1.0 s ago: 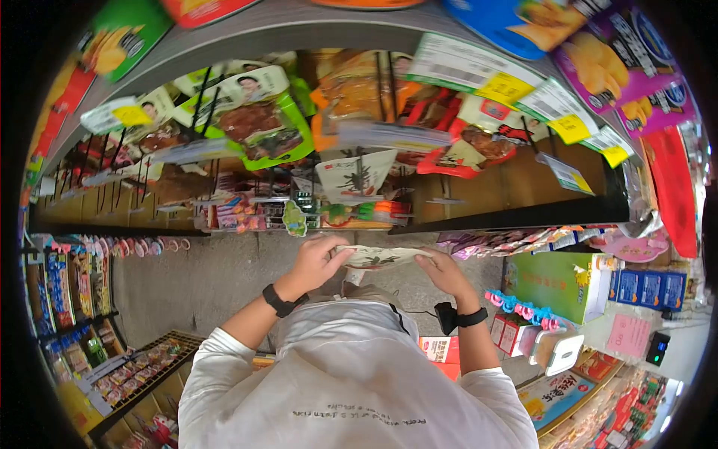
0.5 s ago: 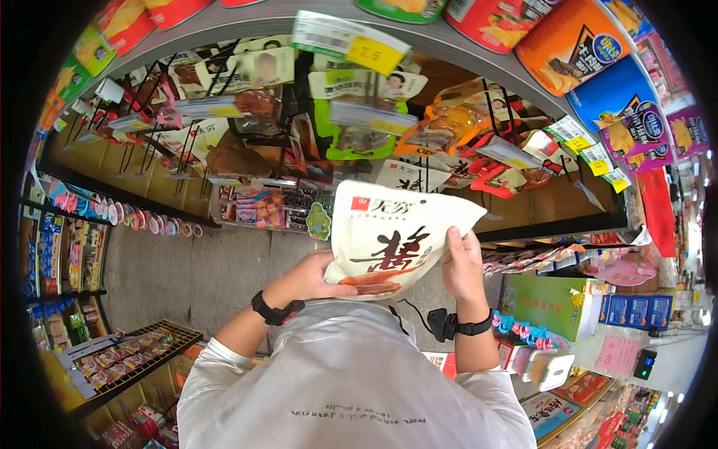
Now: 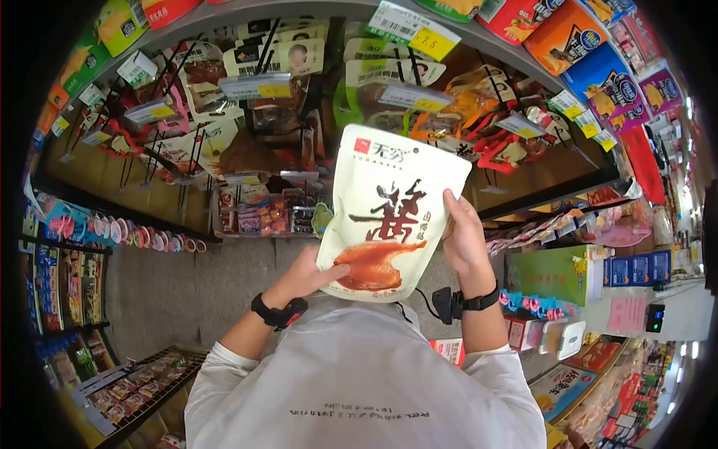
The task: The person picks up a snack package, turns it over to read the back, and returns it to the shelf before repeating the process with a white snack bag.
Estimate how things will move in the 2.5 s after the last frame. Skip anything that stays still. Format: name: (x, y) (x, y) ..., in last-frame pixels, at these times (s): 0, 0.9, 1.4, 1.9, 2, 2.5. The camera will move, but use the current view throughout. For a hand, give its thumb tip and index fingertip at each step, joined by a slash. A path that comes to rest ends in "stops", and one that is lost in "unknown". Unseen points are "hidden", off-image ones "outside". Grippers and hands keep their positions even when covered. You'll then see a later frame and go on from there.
white braised duck leg snack pouch: (389, 214) (370, 201) (363, 213) (354, 222) (356, 223) (365, 236)
left hand: (348, 270)/(352, 254) (330, 233)/(342, 235) (326, 251)/(333, 246) (320, 253)/(325, 241) (321, 254)/(327, 242) (344, 270)/(347, 251)
right hand: (449, 191)/(433, 185) (395, 253)/(388, 239) (390, 247)/(383, 234) (384, 251)/(378, 238) (386, 252)/(379, 239) (377, 278)/(375, 247)

